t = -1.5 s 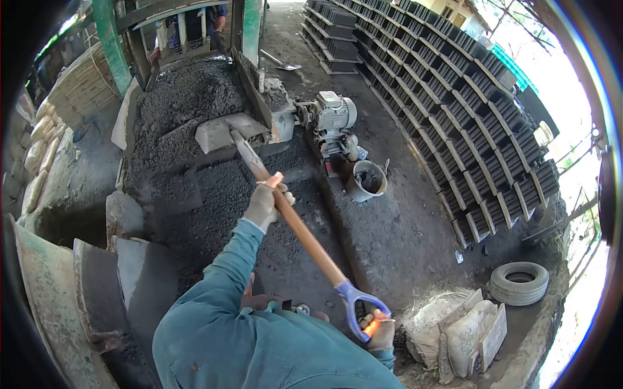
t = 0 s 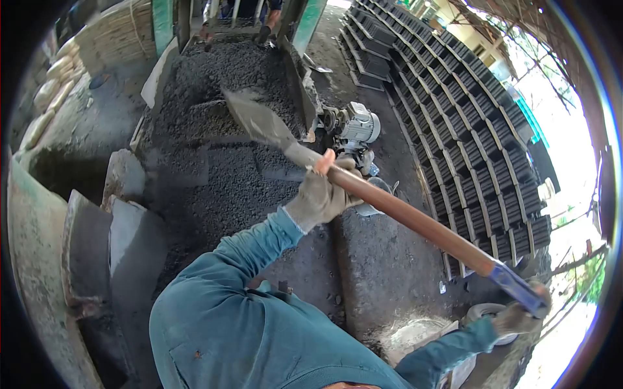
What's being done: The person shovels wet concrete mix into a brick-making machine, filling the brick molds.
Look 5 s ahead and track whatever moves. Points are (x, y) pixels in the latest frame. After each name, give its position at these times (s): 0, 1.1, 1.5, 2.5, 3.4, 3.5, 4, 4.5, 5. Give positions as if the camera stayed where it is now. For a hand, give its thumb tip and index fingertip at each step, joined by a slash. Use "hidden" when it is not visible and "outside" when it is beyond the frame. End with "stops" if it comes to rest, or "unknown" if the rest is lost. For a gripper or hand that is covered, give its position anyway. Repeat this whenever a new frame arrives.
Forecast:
shovel with wooden shaft and blue D-handle: (365, 190) (265, 112) (297, 224) (283, 195) (160, 338) (137, 355) (187, 331) (193, 340) (236, 377)
left hand: (323, 149)/(349, 163) (252, 80)/(250, 88) (317, 232)/(316, 233) (295, 187)/(296, 191) (148, 307)/(152, 305) (129, 321)/(133, 316) (196, 306)/(198, 306) (192, 322)/(195, 319) outside/(246, 379)
right hand: (539, 289)/(541, 284) (363, 195)/(361, 198) (346, 340)/(346, 339) (345, 306)/(340, 307) (210, 344)/(175, 356) (158, 375)/(138, 388) (222, 331)/(202, 339) (213, 341)/(202, 346) (217, 368)/(221, 358)

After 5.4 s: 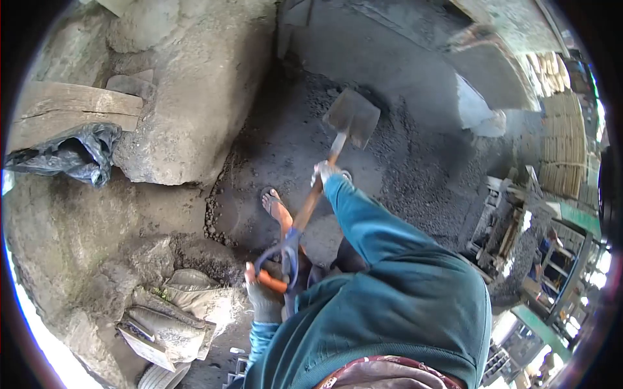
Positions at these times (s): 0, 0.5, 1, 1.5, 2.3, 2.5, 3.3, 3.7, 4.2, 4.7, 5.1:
shovel with wooden shaft and blue D-handle: (322, 183) (315, 168) (337, 159) (481, 203) (310, 147) (313, 147) (320, 200) (338, 158) (404, 190) (442, 209) (319, 202)
left hand: (246, 266)/(267, 267) (280, 242)/(292, 242) (251, 227)/(268, 232) (399, 228)/(394, 224) (269, 217)/(287, 219) (262, 221)/(280, 225) (238, 253)/(251, 257) (283, 205)/(290, 209) (284, 213)/(298, 222) (315, 197)/(322, 216) (249, 248)/(261, 256)
right hand: (316, 163)/(316, 167) (308, 165)/(310, 168) (329, 154)/(332, 156) (503, 188)/(502, 188) (301, 144)/(303, 145) (302, 148)/(305, 148) (304, 204)/(307, 204) (333, 151)/(335, 153) (396, 187)/(398, 187) (443, 199)/(444, 200) (300, 202)/(298, 204)

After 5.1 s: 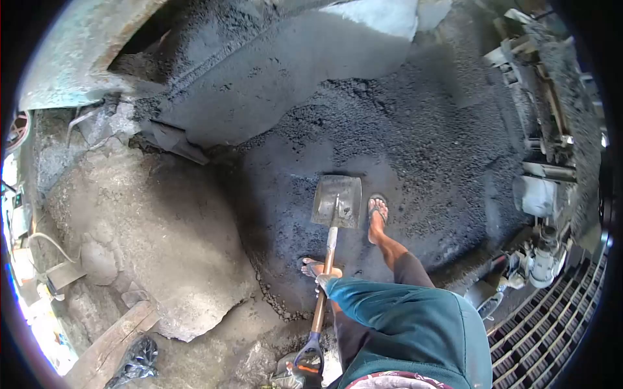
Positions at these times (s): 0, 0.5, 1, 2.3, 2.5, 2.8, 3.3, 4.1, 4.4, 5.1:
shovel with wooden shaft and blue D-handle: (328, 265) (356, 203) (471, 197) (431, 232) (423, 232) (404, 187) (289, 119) (415, 49) (421, 122) (434, 262)
left hand: (287, 347)/(301, 347) (311, 296)/(326, 297) (274, 324)/(305, 327) (425, 199)/(424, 200) (386, 181)/(387, 185) (344, 151)/(354, 161) (294, 114)/(295, 119) (416, 57)/(415, 66) (397, 114)/(399, 122) (438, 270)/(437, 275)
right hand: (311, 277)/(311, 280) (347, 202)/(347, 205) (458, 222)/(458, 221) (477, 334)/(487, 309) (516, 325)/(529, 304) (547, 246)/(550, 228) (362, 90)/(372, 71) (543, 81)/(543, 83) (545, 184)/(527, 170) (439, 363)/(441, 361)

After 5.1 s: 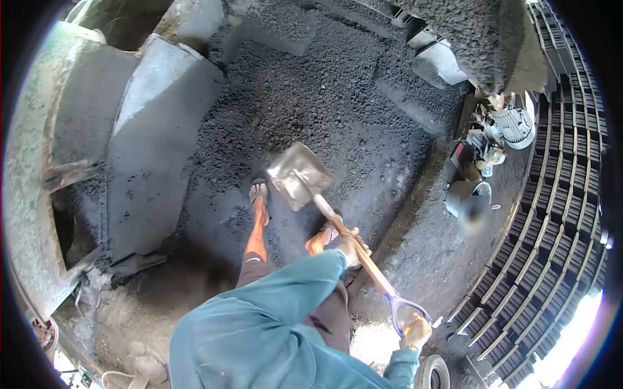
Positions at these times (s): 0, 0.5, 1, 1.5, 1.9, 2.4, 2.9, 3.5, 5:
shovel with wooden shaft and blue D-handle: (343, 230) (289, 151) (261, 213) (294, 189) (336, 238) (277, 197) (263, 235) (260, 241) (453, 53)
left hand: (359, 230)/(358, 236) (286, 139)/(287, 140) (273, 214)/(278, 222) (319, 184)/(321, 196) (345, 232)/(346, 235) (272, 182)/(276, 184) (274, 227)/(274, 230) (285, 252)/(281, 254) outside
right hand: (418, 318)/(420, 315) (354, 193)/(355, 193) (350, 302)/(347, 305) (390, 279)/(389, 277) (403, 301)/(405, 297) (340, 232)/(341, 226) (345, 303)/(347, 302) (340, 340)/(347, 337) (383, 344)/(373, 341)

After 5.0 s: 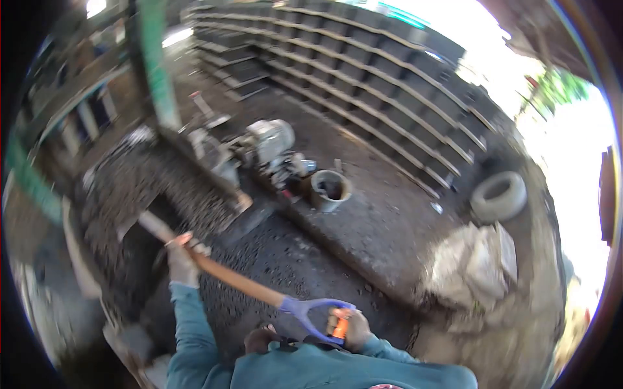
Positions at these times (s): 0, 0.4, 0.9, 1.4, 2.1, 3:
shovel with wooden shaft and blue D-handle: (219, 272) (249, 275) (302, 278) (217, 237) (320, 285) (328, 277)
left hand: (184, 235)/(187, 236) (180, 226)/(184, 235) (323, 275)/(321, 273) (190, 201)/(192, 205) (343, 288)/(344, 286) (281, 286)/(332, 269)
right hand: (337, 313)/(335, 317) (376, 302)/(368, 300) (434, 315)/(431, 318) (337, 292)/(332, 287) (447, 321)/(445, 320) (573, 174)/(568, 164)

